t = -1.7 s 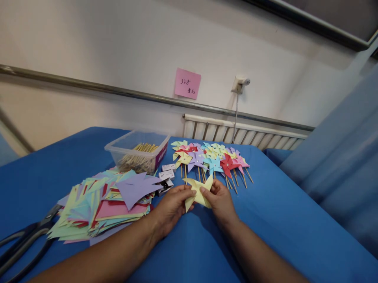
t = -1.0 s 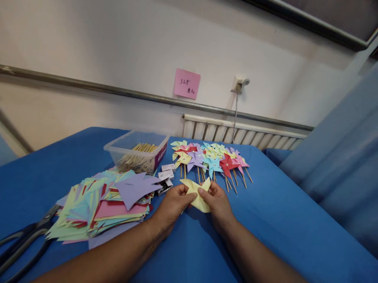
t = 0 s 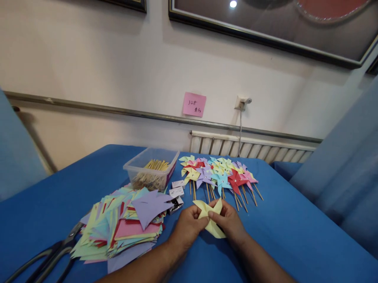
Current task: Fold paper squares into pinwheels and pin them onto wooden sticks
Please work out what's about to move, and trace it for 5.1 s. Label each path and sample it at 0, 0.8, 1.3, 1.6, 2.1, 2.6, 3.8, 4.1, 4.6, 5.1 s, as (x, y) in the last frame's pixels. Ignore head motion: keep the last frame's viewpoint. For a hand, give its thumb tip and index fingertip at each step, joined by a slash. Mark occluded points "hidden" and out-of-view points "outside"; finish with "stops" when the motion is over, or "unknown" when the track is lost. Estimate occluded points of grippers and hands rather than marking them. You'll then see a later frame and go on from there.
yellow paper pinwheel: (209, 216) (222, 256) (220, 245) (219, 239) (217, 230) (205, 202) (208, 204) stops
small metal thumbtack: hidden hidden hidden hidden (225, 197) (225, 214) hidden hidden hidden (224, 211)
left hand: (211, 218)/(205, 218) (214, 262)/(216, 259) unknown
right hand: (208, 211)/(210, 208) (180, 206)/(177, 208) (178, 207)/(173, 212) (178, 206)/(175, 209) (225, 197)/(227, 201) (230, 215)/(227, 214) (231, 213)/(227, 214) (232, 211)/(227, 211) (231, 211)/(228, 213) (230, 214)/(228, 215)

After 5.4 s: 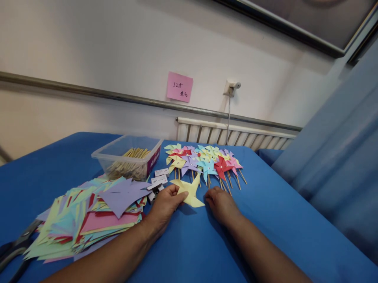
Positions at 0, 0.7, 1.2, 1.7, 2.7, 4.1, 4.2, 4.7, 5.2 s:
right hand: (210, 199)/(207, 199) (212, 199)/(210, 200) (213, 200)/(210, 202) (213, 201)/(207, 202) (213, 200)/(211, 204) stops

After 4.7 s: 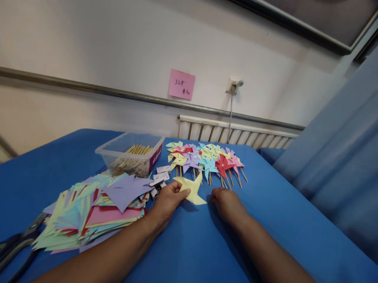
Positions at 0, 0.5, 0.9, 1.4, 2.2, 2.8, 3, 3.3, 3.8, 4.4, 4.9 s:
yellow paper pinwheel: (193, 189) (193, 190) (193, 191) (194, 192) (193, 191) (196, 194) stops
left hand: (191, 189)/(187, 192) (191, 190)/(187, 192) (193, 190)/(188, 192) (195, 191)/(187, 194) (194, 191)/(187, 193) (198, 197)/(194, 199) (198, 197)/(194, 199) stops
right hand: (216, 199)/(213, 200) (216, 198)/(214, 200) (220, 200)/(215, 200) (217, 199)/(215, 200) (213, 196)/(210, 196) (202, 199)/(201, 201) stops

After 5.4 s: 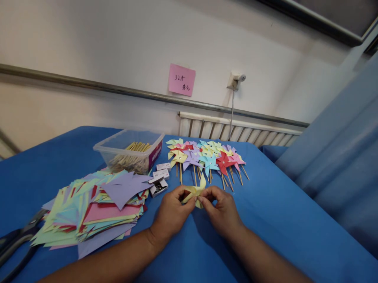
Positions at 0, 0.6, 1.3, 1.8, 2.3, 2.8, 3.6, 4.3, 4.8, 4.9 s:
right hand: (202, 198)/(201, 201) (203, 198)/(201, 201) (201, 197)/(201, 200) (200, 198)/(200, 197) (198, 197)/(208, 175) (199, 199)/(199, 196) (201, 198)/(199, 198) (198, 199)/(200, 193) (201, 198)/(218, 174) (202, 197)/(216, 175)

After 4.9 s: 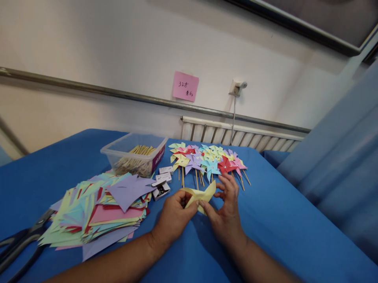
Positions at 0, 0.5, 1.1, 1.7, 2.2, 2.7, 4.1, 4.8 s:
right hand: (205, 201)/(218, 179) (206, 202)/(203, 200) (206, 203)/(203, 202) (205, 203)/(203, 203) (204, 202)/(203, 204) (202, 202)/(203, 207) (201, 201)/(200, 199) (203, 199)/(201, 193)

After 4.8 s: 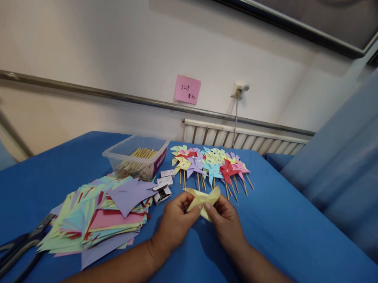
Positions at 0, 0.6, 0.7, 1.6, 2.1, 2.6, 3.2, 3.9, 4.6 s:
yellow paper pinwheel: (203, 200) (202, 200) (201, 199) (202, 192) (195, 194) (196, 198) (196, 197) (194, 203) (204, 215)
left hand: (202, 205)/(201, 205) (202, 203)/(199, 205) (202, 203)/(199, 205) (206, 212)/(203, 197) (195, 194)/(196, 197) (197, 198)/(195, 201) (198, 200)/(195, 200) (196, 205)/(193, 206) (201, 218)/(197, 215)
right hand: (206, 204)/(203, 198) (204, 205)/(202, 201) (203, 205)/(202, 202) (208, 206)/(203, 200) (203, 216)/(194, 201) (206, 212)/(197, 200) (207, 214)/(196, 200) (202, 221)/(192, 212) (234, 197)/(234, 189)

